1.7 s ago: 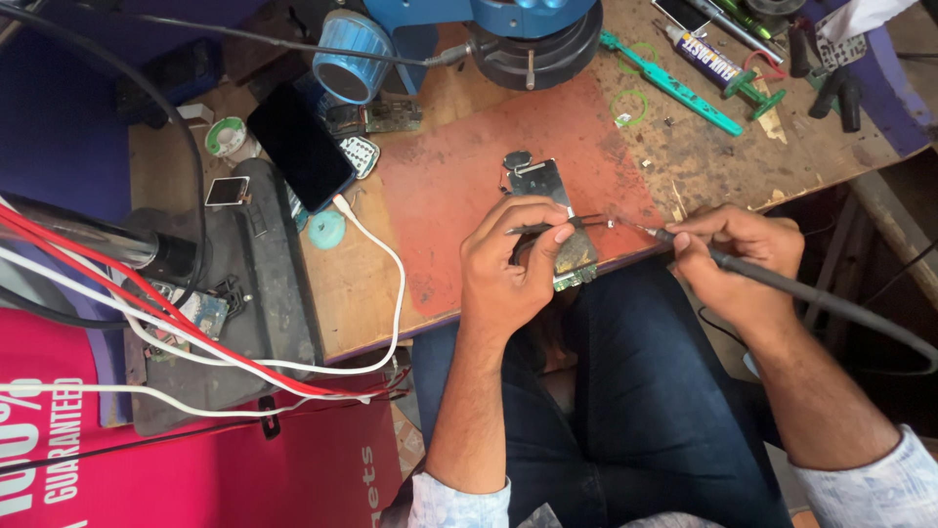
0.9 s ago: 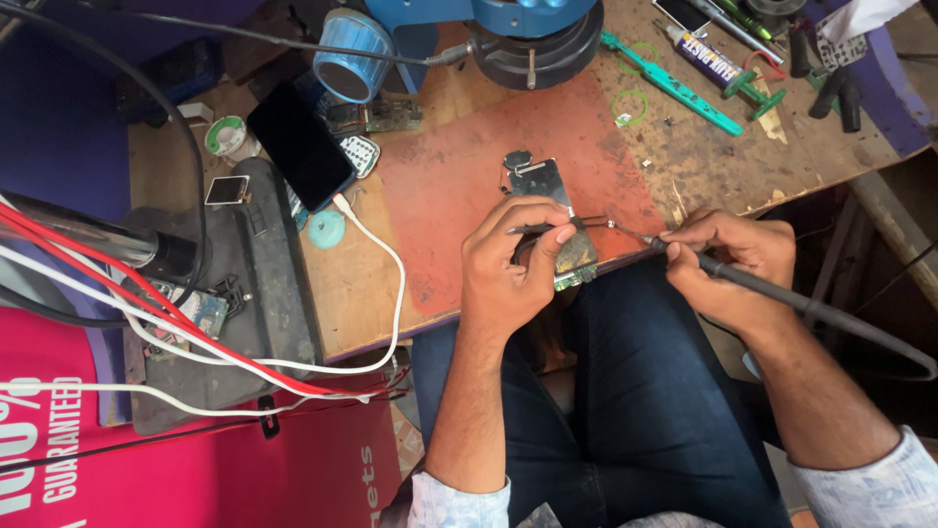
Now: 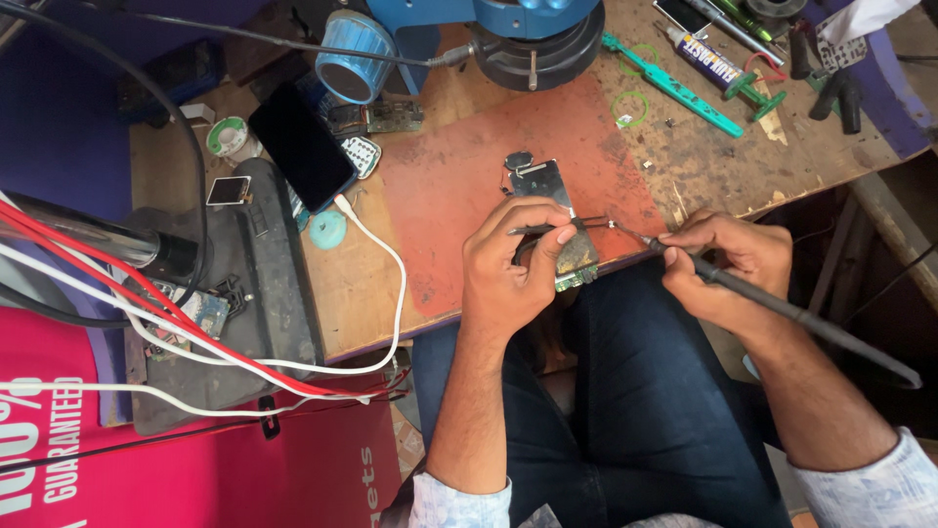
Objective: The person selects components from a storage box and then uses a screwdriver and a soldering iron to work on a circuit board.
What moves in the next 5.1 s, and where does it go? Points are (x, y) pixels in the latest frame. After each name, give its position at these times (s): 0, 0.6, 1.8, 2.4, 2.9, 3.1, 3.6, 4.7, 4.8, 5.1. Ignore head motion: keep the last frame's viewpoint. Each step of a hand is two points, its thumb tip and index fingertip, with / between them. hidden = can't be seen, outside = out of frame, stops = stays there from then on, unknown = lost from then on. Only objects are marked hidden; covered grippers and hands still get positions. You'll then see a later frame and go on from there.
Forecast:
tiny silver connector: (611, 224) (612, 224) (612, 223) (612, 223) (614, 222) (614, 222) (615, 221) (630, 222) stops
right hand: (667, 248)/(671, 240) (668, 250)/(672, 242) (666, 249)/(670, 241) (667, 247)/(674, 243) (667, 245)/(671, 237) (666, 247)/(672, 236) (684, 237)/(688, 231) (931, 190)/(937, 185) (932, 189)/outside outside

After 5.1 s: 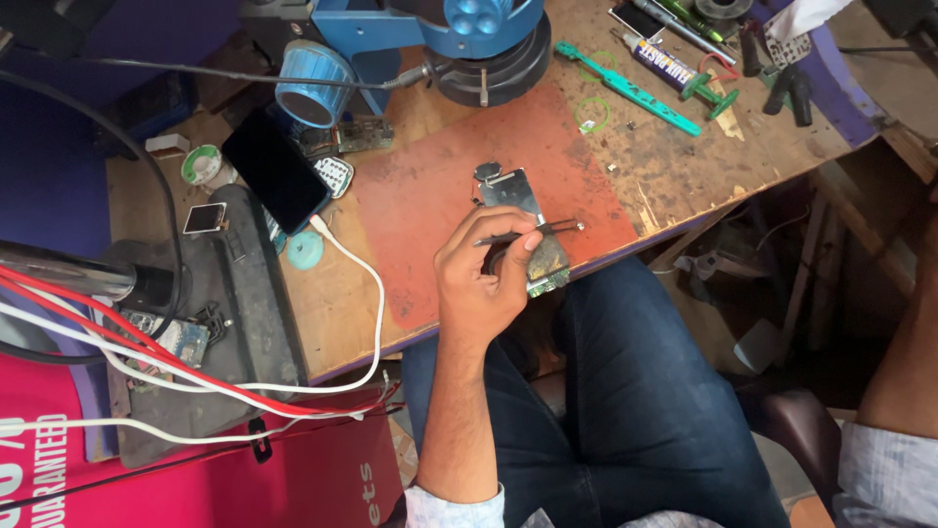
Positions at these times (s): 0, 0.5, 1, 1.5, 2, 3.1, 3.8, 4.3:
soldering iron: hidden (758, 252) (709, 245) stops
tiny silver connector: (580, 226) (570, 228) (556, 227) stops
right hand: (872, 176)/(876, 170) (673, 230)/(674, 218) (634, 235)/(630, 218) (630, 232)/(627, 222) stops

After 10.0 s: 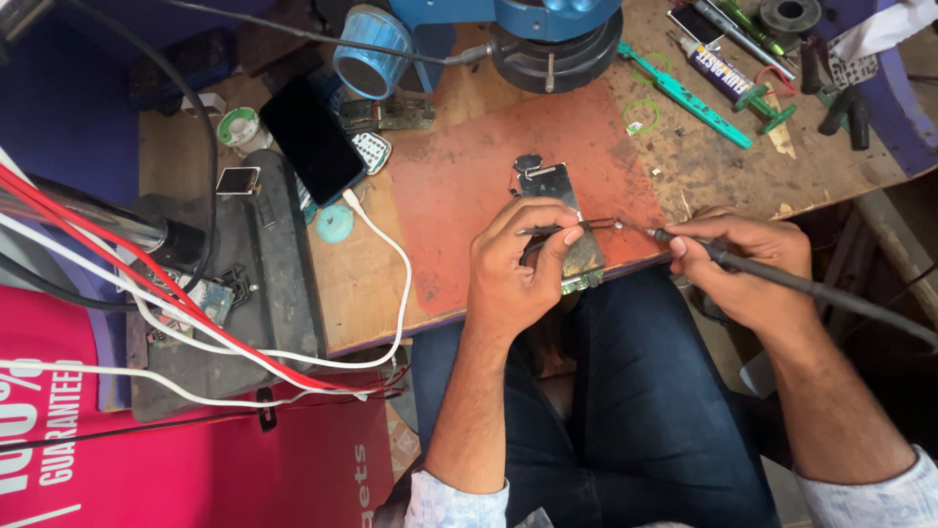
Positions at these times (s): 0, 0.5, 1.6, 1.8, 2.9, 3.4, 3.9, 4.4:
black tweezers: (566, 226) (565, 225) (561, 225) (560, 225) (559, 214) (533, 202) (480, 210) (465, 184)
left hand: (576, 226)/(568, 220) (576, 225)/(568, 218) (571, 223)/(563, 218) (571, 224)/(563, 217) (565, 214)/(557, 205) (542, 200)/(536, 184) (495, 205)/(498, 171) (469, 237)/(477, 182)
right hand: (677, 246)/(672, 231) (677, 243)/(674, 229) (680, 247)/(674, 235) (679, 248)/(673, 235) (907, 139)/(907, 137) unknown

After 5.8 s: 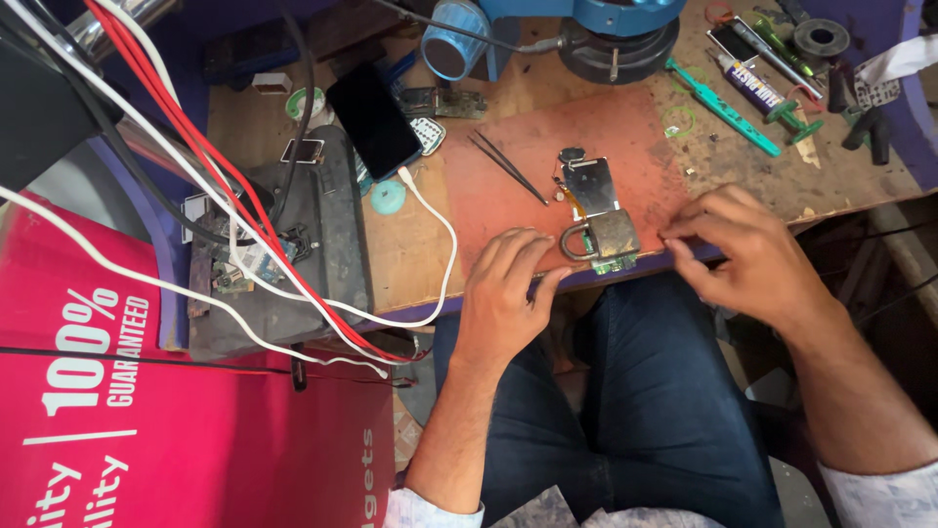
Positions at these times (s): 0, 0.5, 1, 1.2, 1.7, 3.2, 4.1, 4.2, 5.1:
left hand: (565, 269)/(548, 239) (588, 287)/(596, 273) (588, 287)/(597, 271) (592, 286)/(597, 274) (598, 286)/(593, 272) (578, 276)/(570, 274) (579, 274)/(571, 273) (579, 274)/(571, 273) (514, 226)/(506, 216)
right hand: (676, 250)/(673, 235) (647, 255)/(635, 210) (614, 266)/(598, 209) (609, 265)/(596, 206) (695, 238)/(687, 216) (622, 288)/(619, 268) (620, 287)/(618, 267) unknown

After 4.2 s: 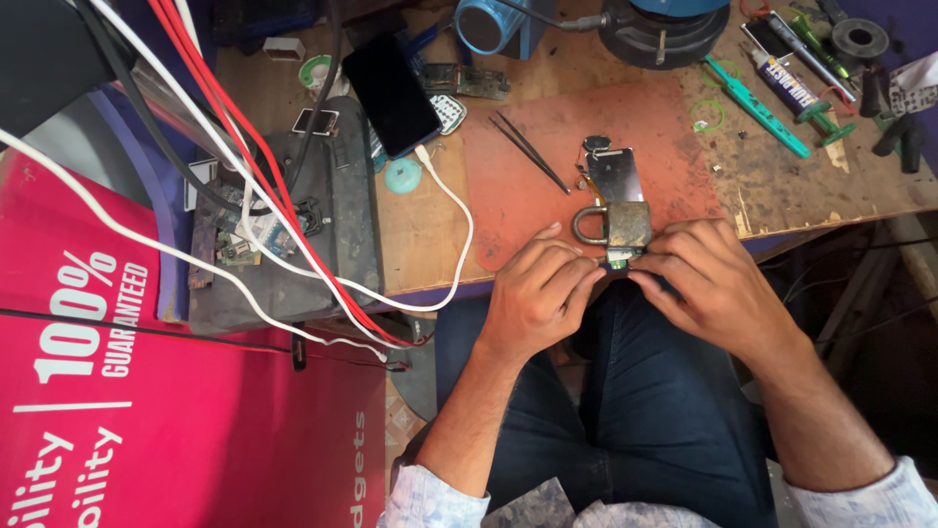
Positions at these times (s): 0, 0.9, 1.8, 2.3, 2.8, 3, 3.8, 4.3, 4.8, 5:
black tweezers: (529, 151) (529, 151) (529, 151) (529, 151) (529, 151) (529, 151) (529, 151) (528, 149) (793, 142) (756, 167)
hot air gun handpiece: hidden hidden hidden hidden (200, 208) (513, 331) (586, 375) (618, 325) (623, 314) (622, 304)
left hand: (599, 268)/(591, 268) (544, 214)/(537, 203) outside (308, 33)/(250, 22) (332, 395)/(336, 337) (541, 455)/(526, 400) (626, 360)/(612, 362) (640, 328)/(626, 315) (640, 317)/(621, 302) (640, 313)/(616, 295)

